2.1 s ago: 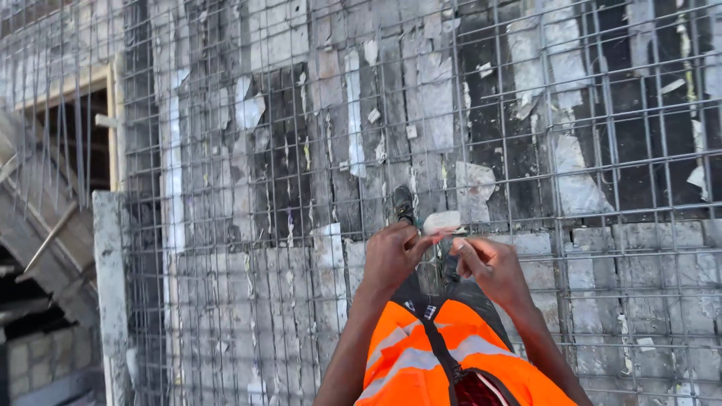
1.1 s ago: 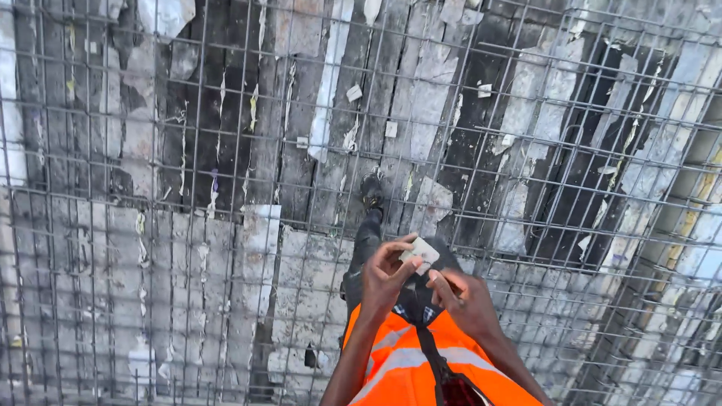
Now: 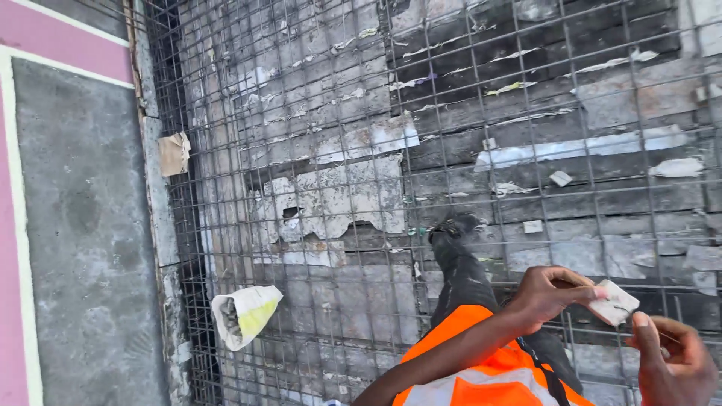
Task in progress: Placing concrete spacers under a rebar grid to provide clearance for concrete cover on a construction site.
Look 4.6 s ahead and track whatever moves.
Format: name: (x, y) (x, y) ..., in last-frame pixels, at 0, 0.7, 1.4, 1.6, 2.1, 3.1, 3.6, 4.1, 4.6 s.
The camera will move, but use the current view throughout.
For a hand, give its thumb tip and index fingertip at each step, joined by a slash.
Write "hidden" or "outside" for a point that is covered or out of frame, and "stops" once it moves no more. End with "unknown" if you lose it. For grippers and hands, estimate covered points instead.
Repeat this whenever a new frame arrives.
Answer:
small concrete spacer block with tie wire: (613, 302) (650, 331) (549, 296) (548, 290) (517, 257) (502, 240) stops
left hand: (604, 294)/(595, 291) (630, 334)/(603, 338) (518, 280)/(516, 275) (477, 245)/(464, 239) (471, 262)/(468, 251) (481, 253)/(478, 251) (482, 252)/(479, 251) (489, 248)/(481, 247) (481, 255)/(474, 255)
right hand: (638, 312)/(643, 322) (648, 330)/(653, 321) (548, 307)/(562, 304) (548, 287)/(563, 300) (516, 256)/(527, 261) (506, 247)/(503, 248) (507, 247)/(505, 246) (506, 243)/(503, 245) (504, 242)/(500, 246)

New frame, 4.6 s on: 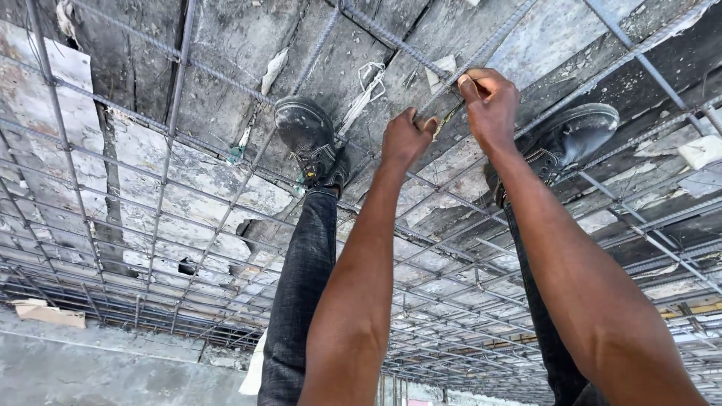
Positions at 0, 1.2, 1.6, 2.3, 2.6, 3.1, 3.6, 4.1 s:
left hand: (437, 122)/(426, 129) (417, 95)/(432, 89) (439, 94)/(449, 97) (414, 182)/(404, 188) (483, 282)/(462, 270) (477, 269)/(461, 239) (471, 262)/(466, 243) (391, 227)/(391, 212)
right hand: (458, 74)/(457, 81) (464, 101)/(469, 88) (426, 108)/(417, 113) (415, 105)/(427, 109) (448, 89)/(446, 106) (469, 94)/(469, 102) (465, 87)/(468, 88) (467, 98)/(465, 82)

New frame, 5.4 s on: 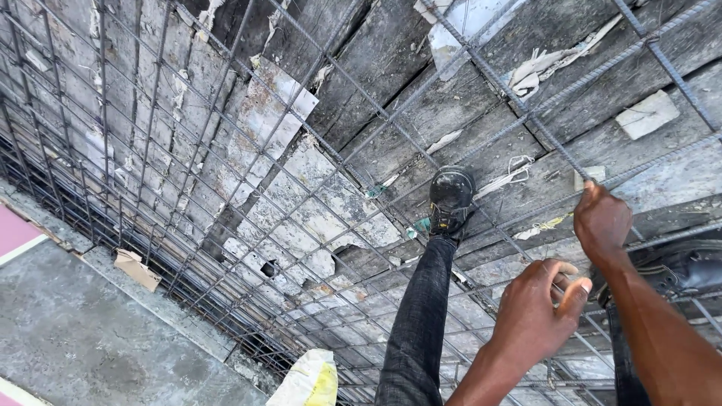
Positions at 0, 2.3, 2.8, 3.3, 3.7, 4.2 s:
left hand: (585, 285)/(575, 277) (566, 271)/(562, 261) (578, 281)/(576, 269) (586, 279)/(581, 272) (589, 277)/(583, 273) (587, 268)/(580, 266)

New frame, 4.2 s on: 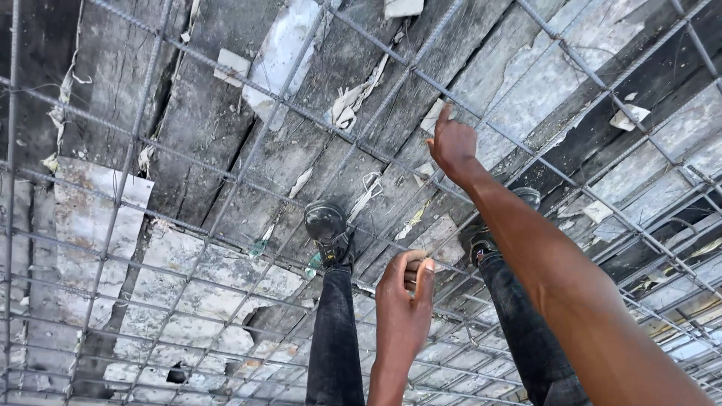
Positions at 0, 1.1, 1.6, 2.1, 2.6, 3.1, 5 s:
small concrete spacer block with tie wire: (435, 116) (477, 328) (627, 355) (688, 296) outside outside hidden
left hand: (429, 262)/(429, 259) (512, 360)/(494, 331) outside/(685, 368) outside outside outside outside
right hand: (426, 140)/(448, 103) (507, 373)/(494, 321) outside outside outside outside outside

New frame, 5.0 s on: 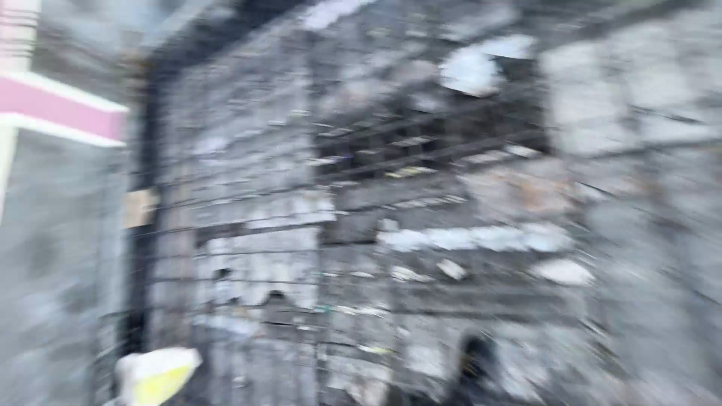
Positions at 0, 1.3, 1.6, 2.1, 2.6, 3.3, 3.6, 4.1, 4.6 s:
small concrete spacer block with tie wire: hidden (589, 367) (592, 365) (588, 358) (598, 356) (598, 352) (600, 355) (655, 338) (635, 334)
left hand: (464, 288)/(479, 311) (553, 367)/(544, 349) (553, 363)/(544, 351) (555, 363)/(546, 349) (553, 355)/(553, 347) (551, 348)/(554, 348) (552, 344)/(553, 343) (544, 349)/(558, 355) (552, 357)/(564, 349)
right hand: (537, 344)/(536, 334) (599, 372)/(594, 380) (599, 371)/(598, 378) (592, 368)/(591, 373) (607, 362)/(603, 369) (612, 361)/(610, 368) (614, 365)/(611, 367) (667, 339)/(678, 347) (633, 325)/(630, 317)

